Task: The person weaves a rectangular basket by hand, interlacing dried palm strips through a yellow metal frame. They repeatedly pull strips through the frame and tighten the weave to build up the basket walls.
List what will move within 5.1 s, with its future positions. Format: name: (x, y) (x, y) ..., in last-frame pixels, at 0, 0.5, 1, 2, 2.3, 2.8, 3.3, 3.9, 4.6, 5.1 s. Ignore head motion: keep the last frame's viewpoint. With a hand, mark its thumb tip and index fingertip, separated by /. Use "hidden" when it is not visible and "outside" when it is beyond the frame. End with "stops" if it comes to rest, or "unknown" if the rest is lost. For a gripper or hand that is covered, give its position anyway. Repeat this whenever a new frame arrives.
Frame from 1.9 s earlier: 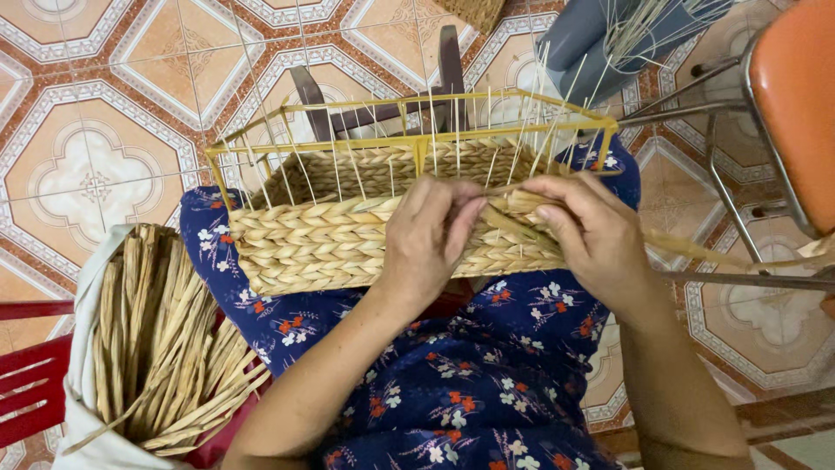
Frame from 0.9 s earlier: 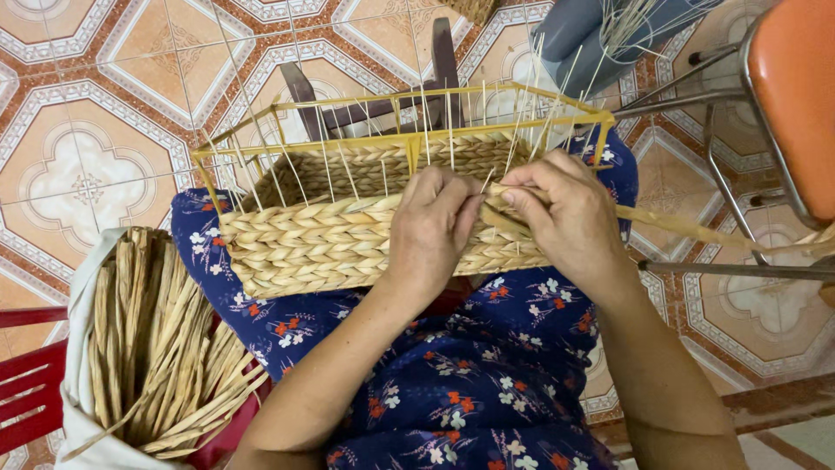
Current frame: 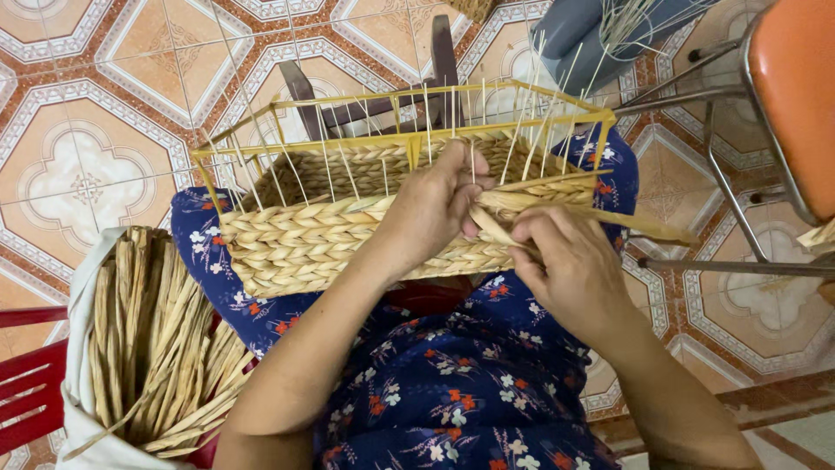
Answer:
long dried palm strip: (600, 215) (616, 125) (598, 178) (613, 240) (662, 118) (667, 106) (622, 203) (623, 189) (668, 204) (609, 278)
short dried palm strip: (541, 181) hidden hidden hidden hidden (539, 142) (550, 155) (564, 171) (574, 181) (581, 187)
left hand: (479, 188)/(480, 174) (491, 197)/(488, 192) (493, 189)/(492, 191) (490, 199)/(503, 171) (523, 186)/(509, 178) (513, 185)/(502, 181) (520, 182)/(531, 176) (520, 174)/(520, 168) (523, 189)/(521, 184) (538, 183)/(543, 175)
right hand: (510, 247)/(521, 233) (520, 189)/(518, 164) (522, 207)/(523, 192) (549, 231)/(543, 199) (564, 213)/(559, 194) (554, 178)/(548, 171) (545, 200)/(553, 178) (547, 253)/(550, 232) (558, 166)/(555, 160) (593, 196)/(607, 182)

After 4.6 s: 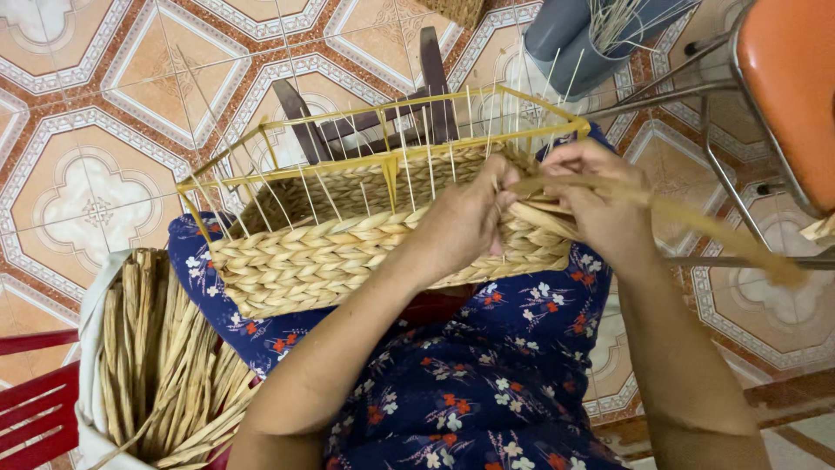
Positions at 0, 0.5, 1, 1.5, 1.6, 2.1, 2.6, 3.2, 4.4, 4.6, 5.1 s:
long dried palm strip: (659, 204) (603, 281) (573, 238) (650, 157) (638, 168) (582, 263) (587, 269) (624, 154) (594, 231) (599, 232) (606, 241)
short dried palm strip: (564, 184) (572, 190) (615, 192) hidden hidden hidden hidden (587, 202) (580, 142) (627, 161) (609, 169)
left hand: (513, 195)/(510, 189) (527, 188)/(532, 180) (514, 197)/(519, 172) (535, 179)/(520, 178) (535, 184)/(523, 179) (535, 184)/(539, 171) (535, 176)/(536, 168) (566, 203)/(555, 190) (552, 175)/(545, 175) (550, 173)/(549, 165) (546, 190)/(557, 170)
right hand: (547, 170)/(543, 164) (584, 197)/(599, 183) (558, 240)/(564, 205) (566, 194)/(563, 180) (565, 184)/(559, 159) (564, 195)/(563, 190) (569, 183)/(577, 176) (599, 180)/(607, 167) (601, 153)/(608, 149) (632, 168)/(635, 166) (612, 220)/(589, 212)

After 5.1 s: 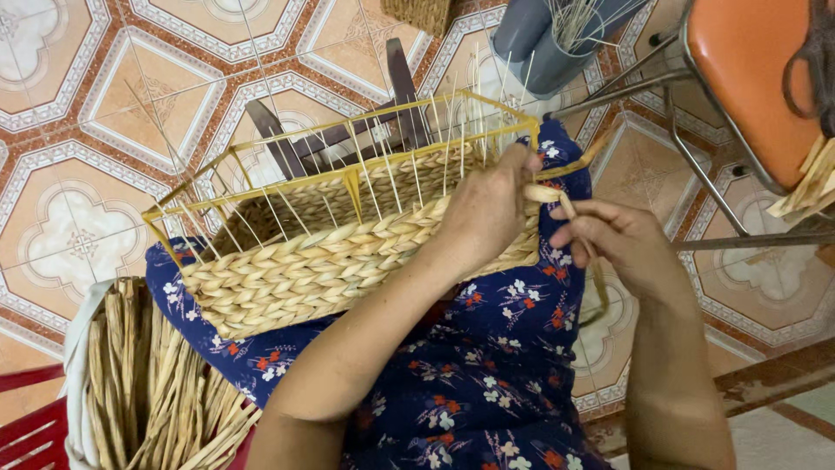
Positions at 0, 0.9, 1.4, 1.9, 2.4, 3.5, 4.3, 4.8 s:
woven basket with yellow metal frame: (354, 219) (373, 201) (482, 256) (443, 287) (437, 299) (429, 307) (424, 297) (420, 291)
long dried palm strip: (578, 235) (592, 256) (614, 288) (546, 355) (493, 430) (435, 404) (445, 413) (457, 428)
short dried palm strip: (574, 164) (592, 114) (441, 394) (408, 398) hidden (355, 396) (375, 298) (431, 328)
left hand: (516, 189)/(525, 169) (553, 117)/(543, 100) (362, 332)/(371, 301) (338, 356)/(319, 340) (333, 369)/(329, 355) (341, 338)/(342, 323) (359, 324)/(355, 310) (378, 347)/(385, 328)
right hand: (583, 214)/(562, 207) (593, 164)/(588, 145) (616, 244)/(619, 206) (567, 301)/(590, 275) (382, 321)/(364, 297) (402, 433)/(376, 420) (385, 346)/(367, 344) (448, 336)/(448, 302)

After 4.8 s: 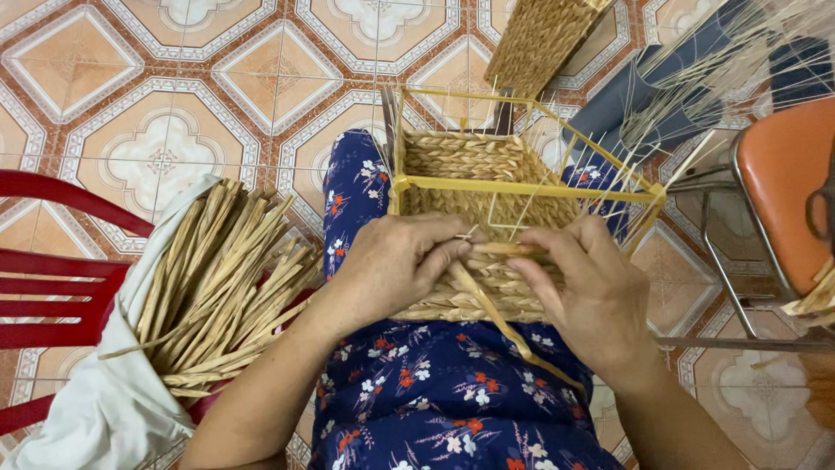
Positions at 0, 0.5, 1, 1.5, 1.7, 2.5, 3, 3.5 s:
woven basket with yellow metal frame: (509, 215) (511, 209) (519, 205) (520, 165) (511, 151) (463, 91) (488, 53) (487, 66)
long dried palm strip: (509, 330) (512, 311) (520, 310) (541, 220) (543, 209) (489, 161) (521, 108) (532, 99)
short dried palm strip: (506, 248) (492, 248) (521, 246) (510, 141) (504, 126) (439, 66) (468, 11) (469, 10)
black scissors: (825, 206) (825, 206) (825, 206) (825, 206) (825, 206) (825, 206) (795, 188) (797, 176)
left hand: (464, 247)/(471, 237) (443, 224)/(454, 215) (400, 223)/(405, 182) (397, 124)/(410, 96) (392, 111)/(394, 81) (424, 145)/(425, 117) (444, 95)/(451, 65) (444, 100)/(449, 63)
right hand: (510, 267)/(525, 233) (519, 262)/(528, 251) (625, 252)/(642, 216) (642, 157)/(651, 117) (634, 137)/(634, 106) (689, 162)/(691, 144) (775, 203)/(810, 195) (773, 179)/(789, 172)

